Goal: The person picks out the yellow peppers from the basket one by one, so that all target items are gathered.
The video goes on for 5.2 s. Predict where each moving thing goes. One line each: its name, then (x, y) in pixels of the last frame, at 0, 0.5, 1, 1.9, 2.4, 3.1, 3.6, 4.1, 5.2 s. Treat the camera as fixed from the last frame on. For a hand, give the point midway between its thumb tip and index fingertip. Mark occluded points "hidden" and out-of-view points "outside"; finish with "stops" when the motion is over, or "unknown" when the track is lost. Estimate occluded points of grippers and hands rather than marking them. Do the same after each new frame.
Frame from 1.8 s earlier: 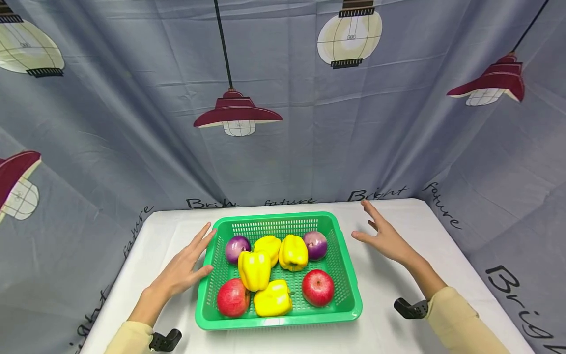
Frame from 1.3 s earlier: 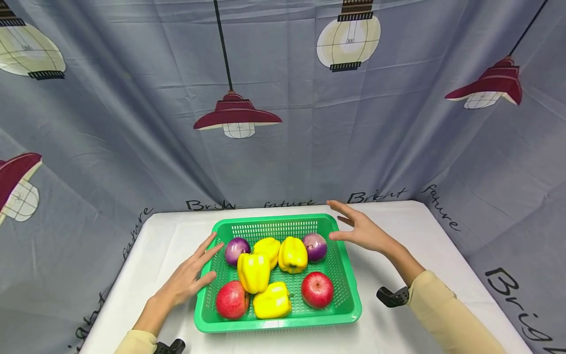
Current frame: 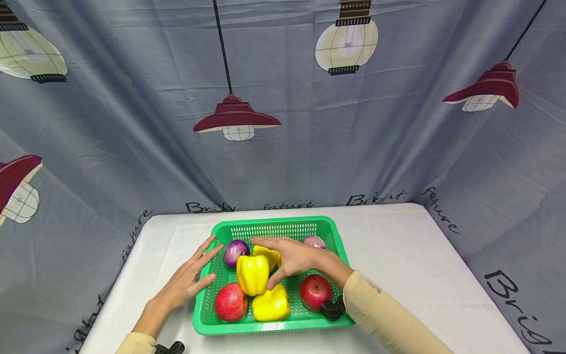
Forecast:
yellow bell pepper: (253, 274) (253, 274) (252, 275) (255, 272) (259, 266) (267, 249) (274, 243) (283, 238) (315, 229)
right hand: (261, 267) (254, 271) (250, 275) (255, 273) (259, 266) (268, 247) (276, 240) (287, 235) (321, 229)

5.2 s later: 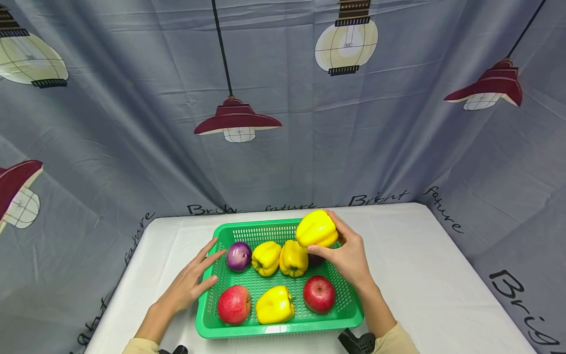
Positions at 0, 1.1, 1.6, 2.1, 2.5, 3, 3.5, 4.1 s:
yellow bell pepper: (317, 230) (354, 232) (366, 235) (369, 240) (367, 240) (364, 242) stops
right hand: (323, 230) (361, 230) (374, 235) (378, 240) (375, 239) (373, 239) (372, 239) (372, 245)

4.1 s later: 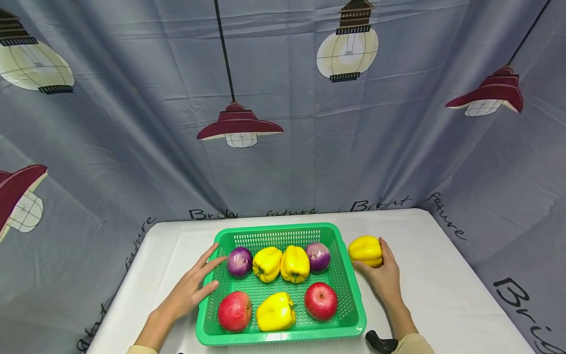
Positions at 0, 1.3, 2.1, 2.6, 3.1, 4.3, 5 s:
right hand: (374, 251) (380, 255) (386, 247) (385, 237) (371, 230) (320, 241) (300, 252)

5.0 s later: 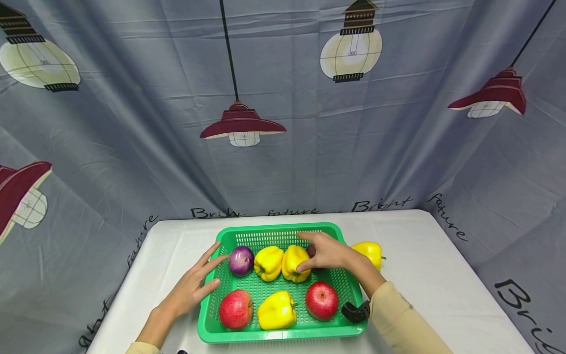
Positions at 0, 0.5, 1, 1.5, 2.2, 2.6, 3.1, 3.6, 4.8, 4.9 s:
yellow bell pepper: (296, 264) (296, 264) (295, 267) (295, 265) (297, 261) (296, 254) (304, 246) (314, 246) (338, 252) (342, 252)
right hand: (301, 252) (295, 257) (291, 271) (295, 271) (294, 259) (295, 248) (305, 238) (317, 239) (346, 247) (350, 247)

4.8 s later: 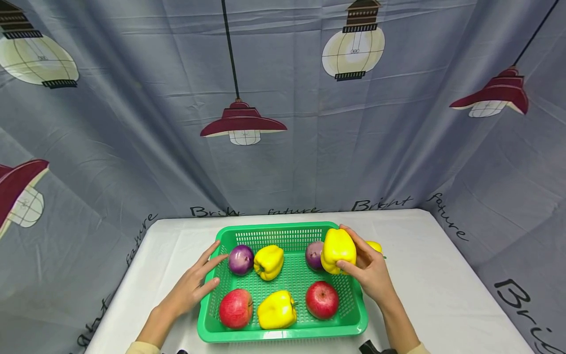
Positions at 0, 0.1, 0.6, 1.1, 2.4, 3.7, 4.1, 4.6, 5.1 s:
yellow bell pepper: (339, 252) (342, 252) (363, 251) (382, 253) (410, 261) (403, 252) (405, 257) stops
right hand: (347, 246) (351, 247) (372, 249) (392, 251) (424, 258) (417, 248) (417, 256) (411, 257) (411, 257)

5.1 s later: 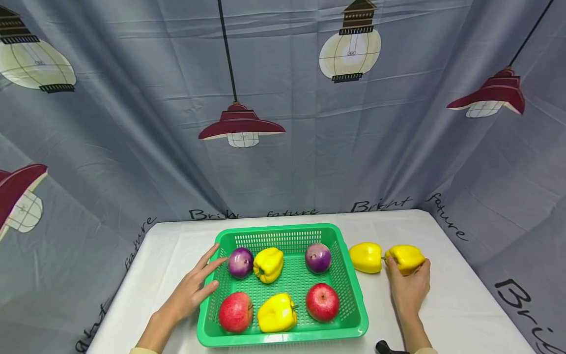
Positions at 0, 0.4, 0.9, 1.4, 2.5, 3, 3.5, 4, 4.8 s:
right hand: (411, 258) (414, 259) (418, 257) (412, 249) (401, 232) (389, 226) (357, 231) (337, 230) (302, 244)

